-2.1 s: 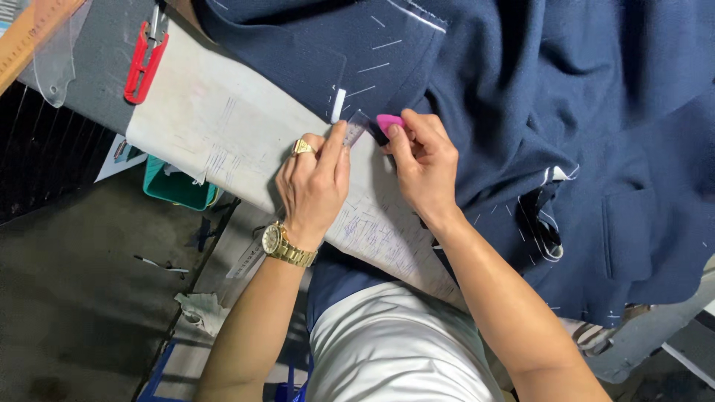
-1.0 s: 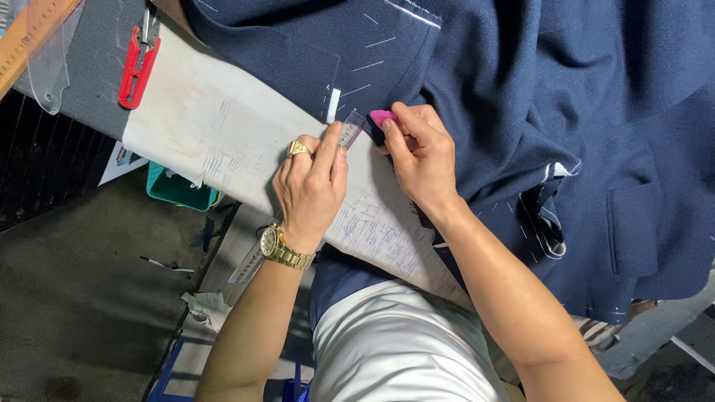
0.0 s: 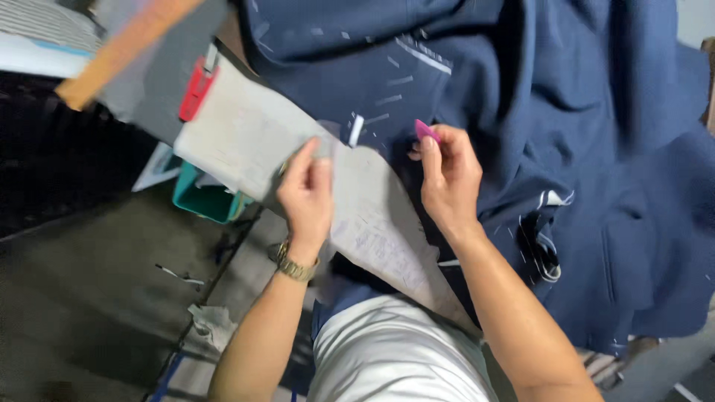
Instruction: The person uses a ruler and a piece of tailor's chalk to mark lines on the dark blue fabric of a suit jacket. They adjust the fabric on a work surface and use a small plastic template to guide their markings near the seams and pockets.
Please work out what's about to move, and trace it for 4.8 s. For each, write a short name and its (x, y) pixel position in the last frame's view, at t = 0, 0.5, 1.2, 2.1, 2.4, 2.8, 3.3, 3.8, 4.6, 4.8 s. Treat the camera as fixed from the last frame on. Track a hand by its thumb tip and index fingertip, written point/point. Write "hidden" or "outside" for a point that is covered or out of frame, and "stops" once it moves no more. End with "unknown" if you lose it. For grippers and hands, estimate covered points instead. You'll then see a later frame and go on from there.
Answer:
dark blue suit jacket: (520, 140) (520, 140) (535, 146) (547, 152) (545, 164) (538, 176) (530, 172) stops
clear plastic straight ruler: (325, 184) (237, 133) (240, 127) stops
pink tailor's chalk: (425, 131) (416, 137) (511, 214) (455, 203) (449, 224) (449, 218) (435, 222) (447, 226) (429, 222) (428, 221)
left hand: (322, 163)/(313, 143) (241, 145)/(225, 120) (405, 130)/(414, 100) (379, 154)/(370, 135) (388, 192)/(395, 180) (400, 212)/(400, 195) (405, 213)/(401, 197) stops
right hand: (427, 139)/(425, 132) (417, 145)/(421, 123) (514, 218)/(513, 211) (458, 208)/(452, 203) (446, 229)/(440, 226) (447, 224)/(450, 214) (436, 227)/(437, 220) (442, 228)/(444, 224) (437, 228)/(435, 220) (436, 227)/(432, 220)

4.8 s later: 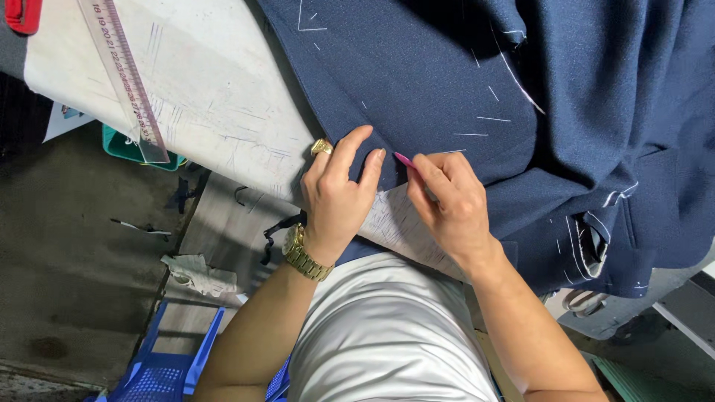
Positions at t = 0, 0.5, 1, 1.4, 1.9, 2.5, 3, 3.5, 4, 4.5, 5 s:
clear plastic straight ruler: (114, 45) (114, 45) (114, 45) (114, 45) (114, 45) (114, 45) (115, 45) (376, 139) (352, 100) (327, 111) (331, 112)
pink tailor's chalk: (404, 161) (401, 158) (425, 143) (312, 41) (299, 35) (350, 81) (393, 197) (415, 239) (404, 209) (379, 218) (385, 213)
left hand: (379, 148)/(371, 129) (379, 148)/(371, 127) (328, 100)/(319, 76) (281, 59)/(273, 33) (279, 59)/(270, 31) (212, 52)/(201, 28) (207, 105)/(181, 97) (372, 125)/(349, 142) (347, 138)/(348, 98) (329, 138)/(339, 107) (326, 137)/(337, 107)
right hand: (415, 168)/(411, 160) (412, 167)/(408, 159) (429, 147)/(433, 135) (322, 53)/(320, 35) (310, 48)/(301, 30) (353, 89)/(351, 90) (395, 207)/(399, 207) (408, 238)/(409, 231) (397, 210)/(402, 206) (371, 214)/(378, 213) (379, 211)/(384, 209)

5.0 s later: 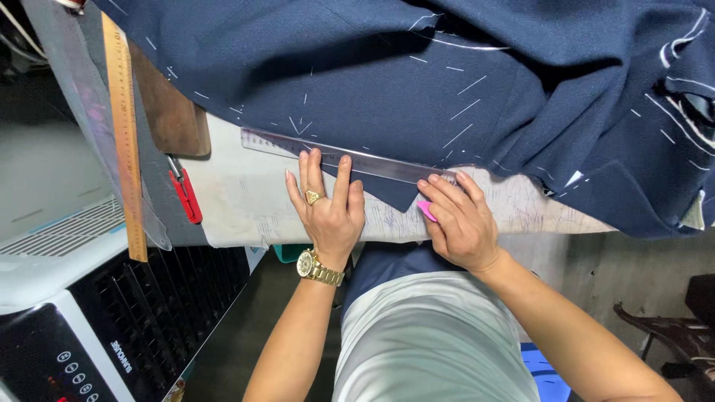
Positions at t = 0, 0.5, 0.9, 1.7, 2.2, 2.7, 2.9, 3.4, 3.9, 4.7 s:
clear plastic straight ruler: (352, 161) (351, 160) (351, 161) (350, 161) (350, 161) (346, 159) (346, 159) (337, 162) (331, 157) (329, 159)
pink tailor's chalk: (427, 210) (426, 210) (426, 210) (426, 210) (427, 209) (427, 209) (426, 206) (356, 157) (292, 128) (283, 126)
left hand: (357, 180)/(348, 156) (356, 180)/(347, 157) (357, 181)/(348, 157) (357, 181)/(348, 157) (357, 180)/(349, 158) (375, 174)/(349, 160) (375, 173)/(348, 160) (365, 175)/(342, 162) (363, 173)/(338, 162) (358, 177)/(338, 167)
right hand: (420, 210)/(424, 207) (420, 212)/(424, 208) (419, 212)/(423, 208) (421, 211)/(424, 208) (420, 209)/(424, 208) (421, 208)/(424, 206) (421, 208)/(418, 203) (346, 164)/(347, 165) (294, 138)/(290, 129) (292, 131)/(287, 119)

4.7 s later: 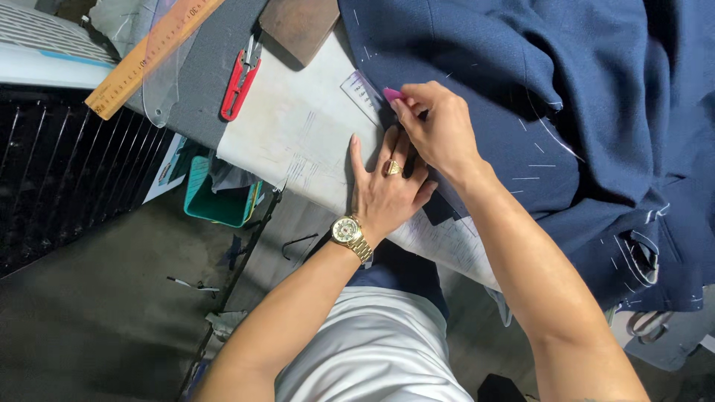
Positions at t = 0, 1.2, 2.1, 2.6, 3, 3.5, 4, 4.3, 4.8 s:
clear plastic straight ruler: (410, 148) (417, 153) (435, 204) (447, 221) stops
pink tailor's chalk: (393, 96) (417, 131) (526, 241) (492, 268) (474, 269) (458, 261) (432, 267) (406, 264) (417, 266)
left hand: (434, 177)/(424, 160) (437, 179)/(425, 160) (439, 218)/(439, 195) (439, 239)/(481, 211) (435, 236)/(478, 217) stops
right hand: (399, 106)/(400, 93) (425, 143)/(422, 135) (528, 252)/(524, 244) (487, 277)/(498, 258) (473, 275)/(472, 264) (459, 266)/(458, 262) (431, 269)/(433, 265) (405, 266)/(407, 262) (415, 269)/(417, 264)

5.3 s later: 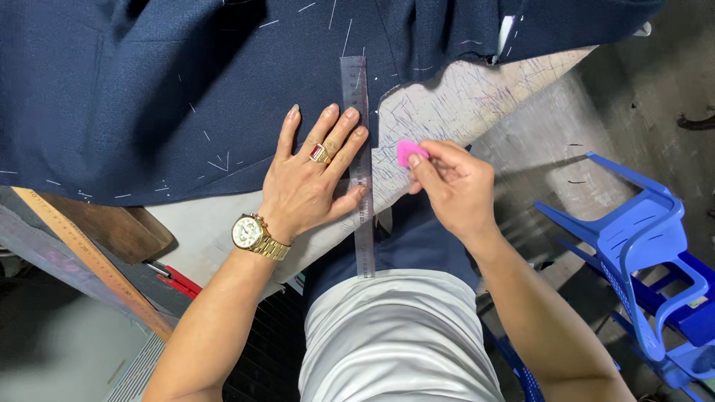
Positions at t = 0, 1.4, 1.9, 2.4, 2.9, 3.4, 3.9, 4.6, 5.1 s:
dark blue suit jacket: (302, 61) (302, 61) (302, 61) (302, 61) (302, 61) (302, 61) (302, 61) outside outside
clear plastic straight ruler: (360, 166) (352, 168) (351, 170) (269, 202) (112, 314) hidden hidden hidden (134, 303)
pink tailor's chalk: (410, 154) (375, 105) (380, 177) (378, 190) (294, 243) outside hidden hidden hidden
left hand: (368, 185)/(368, 128) (363, 186)/(364, 131) (363, 186)/(365, 131) (295, 214)/(266, 208) (134, 292)/(115, 294) outside outside (205, 44)/(184, 45) (187, 30)/(177, 36)
right hand: (413, 158)/(414, 146) (379, 106)/(377, 92) (381, 178)/(383, 174) (380, 194)/(380, 183) (294, 251)/(293, 238) (184, 218)/(185, 217) (433, 210)/(442, 221) outside outside

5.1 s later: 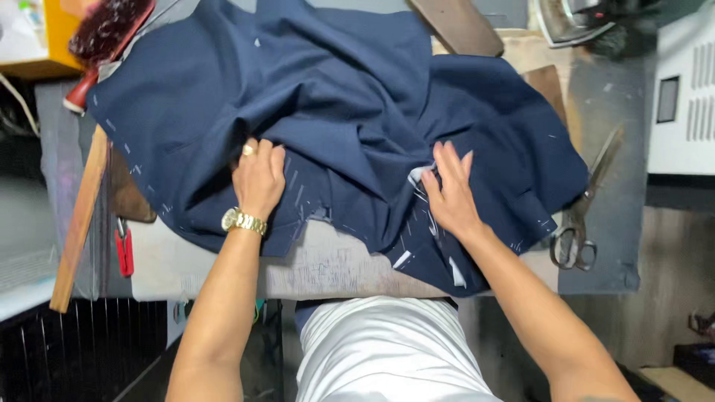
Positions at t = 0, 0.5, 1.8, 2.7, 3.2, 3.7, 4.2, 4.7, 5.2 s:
dark blue suit jacket: (335, 140) (332, 119) (320, 137) (332, 131) (328, 131) (338, 133) (341, 137) (342, 134) (287, 125)
left hand: (278, 150)/(271, 145) (240, 187)/(230, 176) (261, 201)/(252, 178) (238, 167)/(245, 169) (239, 141)/(243, 146) (232, 183)/(233, 178) (233, 201)/(229, 190) (234, 214)/(232, 196) (28, 209)/(38, 219)
right hand: (432, 167)/(434, 150) (444, 134)/(441, 121) (473, 188)/(477, 191) (410, 181)/(420, 160) (432, 215)/(436, 200) (392, 211)/(403, 181) (409, 228)/(421, 196) (390, 212)/(398, 189) (248, 228)/(240, 221)

